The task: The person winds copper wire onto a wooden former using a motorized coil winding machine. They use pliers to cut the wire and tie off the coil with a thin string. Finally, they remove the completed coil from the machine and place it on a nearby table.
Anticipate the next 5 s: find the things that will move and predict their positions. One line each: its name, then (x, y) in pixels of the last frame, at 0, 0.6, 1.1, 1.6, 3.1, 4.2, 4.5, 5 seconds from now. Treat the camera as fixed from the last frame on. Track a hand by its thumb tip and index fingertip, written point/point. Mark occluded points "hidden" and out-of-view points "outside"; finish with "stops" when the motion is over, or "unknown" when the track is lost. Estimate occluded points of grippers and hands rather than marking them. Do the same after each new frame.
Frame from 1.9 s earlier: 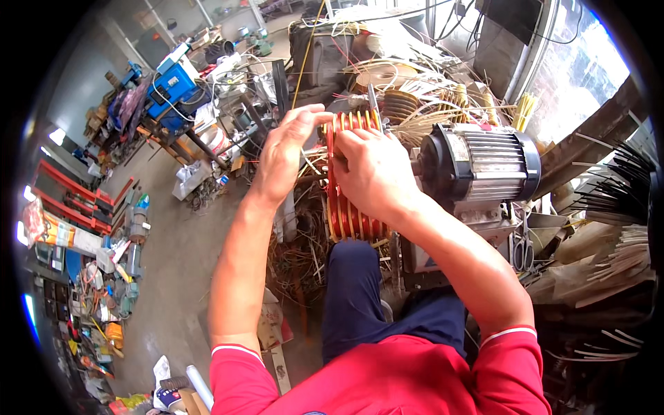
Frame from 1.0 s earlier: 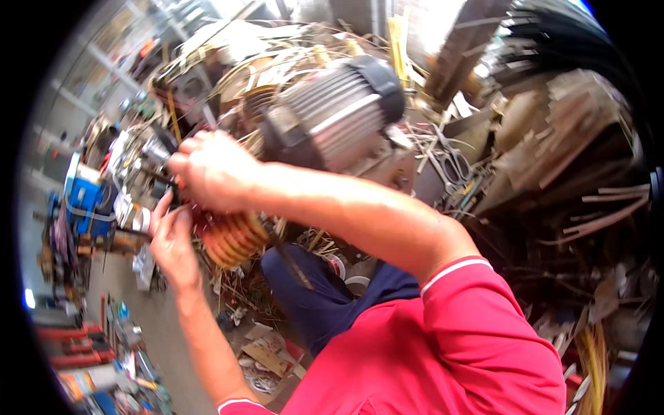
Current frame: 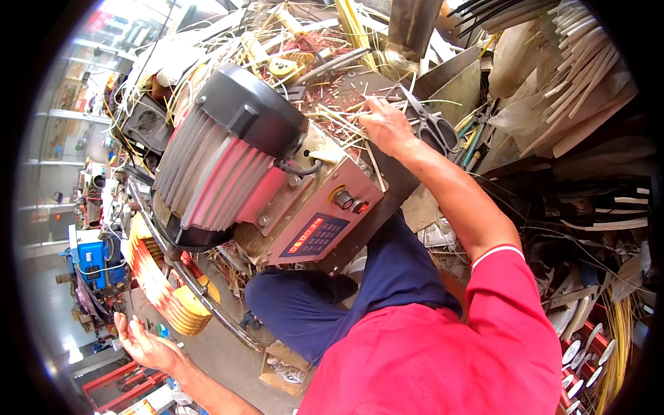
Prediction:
thin copper tie wire: hidden (397, 95) (282, 357) (222, 378) (171, 318) (156, 289) (163, 297) (141, 271)
left hand: (128, 324)/(119, 316) (127, 346)/(117, 334) (256, 376)/(217, 372) (220, 375)/(210, 370) (142, 275)/(136, 268) (166, 308)/(149, 299) (176, 305)/(155, 296) (169, 300)/(154, 288)
right hand: (370, 123)/(366, 123) (397, 97)/(394, 100) (305, 359)/(297, 364) (236, 378)/(193, 367) (184, 315)/(177, 328) (156, 288)/(158, 281) (151, 296)/(153, 286) (126, 263)/(137, 252)

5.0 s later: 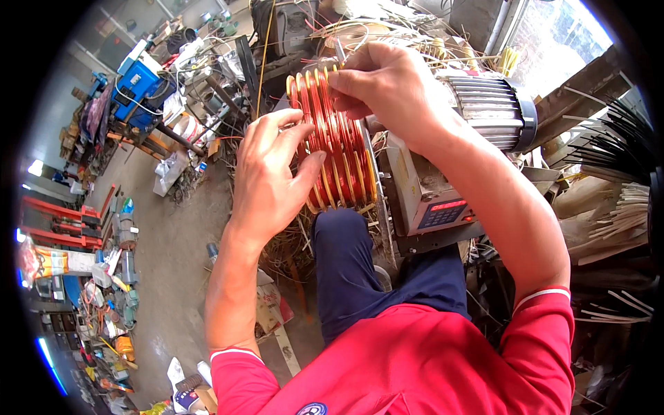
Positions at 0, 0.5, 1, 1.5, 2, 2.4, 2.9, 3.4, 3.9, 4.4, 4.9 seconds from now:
metal scissors: (522, 199) (522, 199) (522, 199) (522, 199) (522, 199) (522, 199) (522, 199) (522, 199) (518, 198) (514, 196) (364, 125)
thin copper tie wire: (328, 102) (305, 103) (307, 118) (312, 110) (317, 117) (311, 112) (313, 115) (301, 102) (302, 83) (305, 68) (306, 71)
left hand: (314, 154)/(309, 129) (304, 112)/(304, 109) (308, 113)/(299, 114) (310, 114)/(306, 109) (315, 123)/(321, 120) (311, 106)/(313, 93) (316, 127)/(314, 122) (286, 98)/(292, 91) (285, 61)/(293, 64) (299, 54)/(302, 55) (304, 65)/(306, 66)
right hand: (334, 78)/(345, 84) (307, 89)/(317, 86) (314, 123)/(329, 111) (322, 111)/(325, 104) (324, 111)/(325, 99) (321, 129)/(327, 114) (321, 109)/(317, 95) (495, 222)/(498, 218) (522, 209)/(527, 200) (505, 206)/(513, 158) (391, 159)/(393, 119)

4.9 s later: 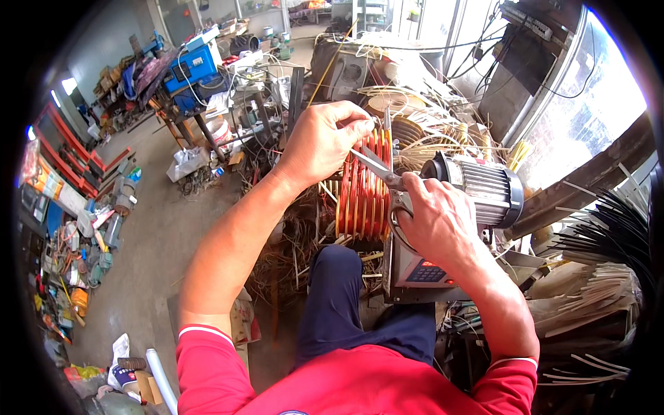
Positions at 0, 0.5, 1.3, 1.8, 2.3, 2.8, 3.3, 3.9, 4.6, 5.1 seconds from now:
metal scissors: (392, 182) (521, 229) (491, 269) stops
thin copper tie wire: (368, 130) (348, 155) (445, 264) (408, 254) (388, 187) (371, 170) (365, 173) (381, 157) (368, 159) (367, 167)
left hand: (369, 125)/(369, 126) (332, 124)/(333, 116) (436, 273)/(442, 265) (382, 249)/(379, 241) (360, 197)/(368, 186) (342, 166)/(346, 156) (327, 170)/(333, 157) (366, 158)/(362, 154) (365, 157)/(359, 153) (358, 167)/(358, 165)
right hand: (405, 211)/(414, 183) (503, 244)/(522, 226) (442, 275)/(453, 258) (430, 276)/(450, 271) (409, 203)/(422, 208) (388, 184)/(398, 183) (385, 179)/(392, 180) (402, 142)/(402, 148) (372, 161)/(375, 158) (382, 158)/(386, 156)

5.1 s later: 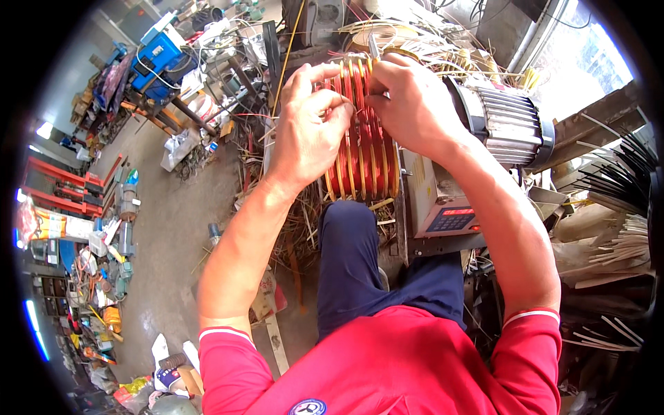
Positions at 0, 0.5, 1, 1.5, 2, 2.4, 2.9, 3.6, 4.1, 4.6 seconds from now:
yellow grooved former with copper coils: (359, 130) (359, 130) (359, 130) (359, 130) (346, 129) (359, 123) (349, 137) (356, 130) (352, 129) (347, 130)
thin copper tie wire: (358, 107) (349, 103) (340, 118) (348, 120) hidden hidden hidden hidden hidden hidden
left hand: (346, 108)/(347, 106) (348, 95)/(355, 86) (331, 123)/(328, 118) (333, 128)/(333, 116) (341, 151)/(339, 140) (374, 114)/(338, 52) (372, 178)/(352, 156) (359, 223)/(362, 209) (355, 225)/(358, 212) (353, 227)/(357, 215)
right hand: (375, 93)/(380, 89) (354, 117)/(358, 104) (453, 140)/(471, 104) (540, 251)/(579, 217) (382, 227)/(394, 196) (383, 200)/(392, 172) (404, 199)/(399, 177) (396, 225)/(395, 195) (393, 229)/(392, 201) (390, 236)/(388, 205)

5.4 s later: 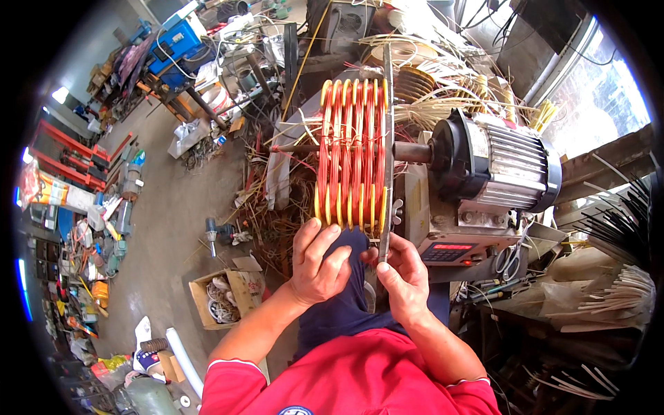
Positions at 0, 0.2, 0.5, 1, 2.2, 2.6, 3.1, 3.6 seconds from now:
yellow grooved former with copper coils: (353, 153) (355, 152) (359, 153) (344, 135) (355, 137) (354, 151) (356, 153) (360, 153)
left hand: (340, 253)/(344, 249) (341, 254)/(344, 248) (331, 262)/(335, 256) (323, 263)/(325, 253) (341, 272)/(344, 261) (342, 273)/(343, 262) (342, 274)/(345, 262) (361, 274)/(360, 247)
right hand: (378, 265)/(383, 233) (381, 262)/(386, 231) (383, 259)/(392, 226) (423, 136)/(412, 91) (375, 236)/(379, 221) (381, 265)/(377, 248) (388, 270)/(381, 252) (391, 269)/(387, 250)

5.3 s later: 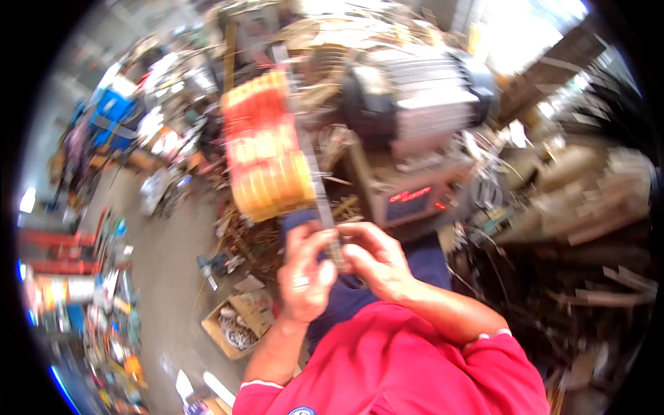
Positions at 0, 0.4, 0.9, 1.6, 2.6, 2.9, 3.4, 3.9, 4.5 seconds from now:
thin copper tie wire: hidden hidden hidden hidden (468, 139) (502, 140) (381, 239) (298, 254) (273, 127)
left hand: (328, 265)/(329, 234) (322, 272)/(312, 234) (335, 273)/(323, 238) (312, 276)/(290, 231) (322, 278)/(301, 234) (323, 273)/(303, 232) (377, 272)/(372, 241) (285, 236)/(283, 229) (255, 139)/(248, 119)
right hand: (345, 250)/(338, 232) (442, 222)/(440, 220) (467, 203)/(466, 200) (469, 163)/(467, 162) (471, 140)/(470, 141) (503, 140)/(501, 142) (385, 250)/(393, 239) (326, 278)/(327, 278) (305, 125)/(303, 121)

